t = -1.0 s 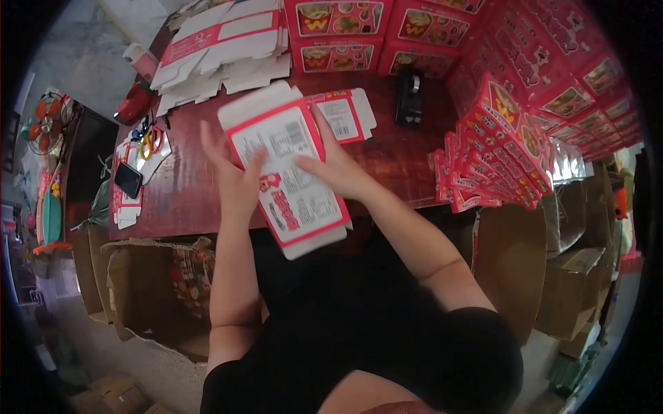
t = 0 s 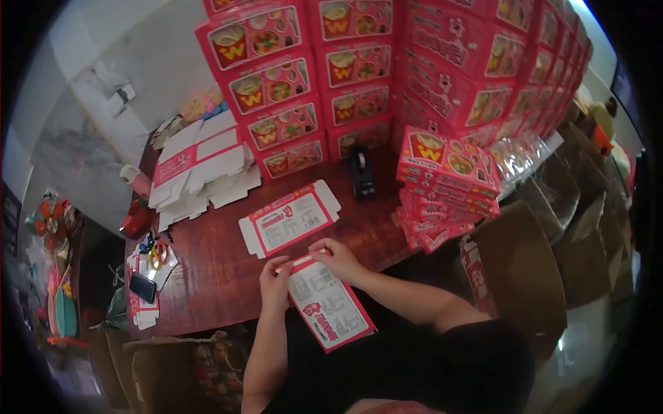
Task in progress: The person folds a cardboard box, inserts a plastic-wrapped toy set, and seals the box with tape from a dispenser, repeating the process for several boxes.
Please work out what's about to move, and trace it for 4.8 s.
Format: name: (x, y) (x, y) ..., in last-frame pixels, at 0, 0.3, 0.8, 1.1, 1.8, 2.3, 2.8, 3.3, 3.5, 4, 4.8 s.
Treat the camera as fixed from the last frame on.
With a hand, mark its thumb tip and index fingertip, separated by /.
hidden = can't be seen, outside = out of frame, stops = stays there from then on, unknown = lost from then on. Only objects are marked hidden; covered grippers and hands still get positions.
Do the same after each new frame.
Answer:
pink and white printed cardboard toy box: (328, 303) (329, 303) (270, 239) (307, 273) (326, 303) (318, 304) (317, 305) (295, 302) (295, 300) (289, 311) (290, 295)
left hand: (289, 263)/(285, 259) (293, 275)/(294, 270) (239, 275)/(235, 268) (276, 281)/(251, 266) (286, 281)/(279, 278) (285, 270)/(283, 269) (278, 281)/(280, 282) (249, 278)/(254, 282) (251, 277)/(255, 281) (287, 270)/(282, 268) (270, 268)/(263, 263)
right hand: (313, 252)/(313, 251) (314, 249)/(311, 254) (323, 287)/(309, 252) (316, 260)/(309, 242) (324, 262)/(319, 255) (305, 256)/(308, 254) (359, 193)/(359, 186) (368, 178)/(371, 177) (369, 188)/(369, 188) (303, 275)/(278, 260) (321, 211)/(314, 214)

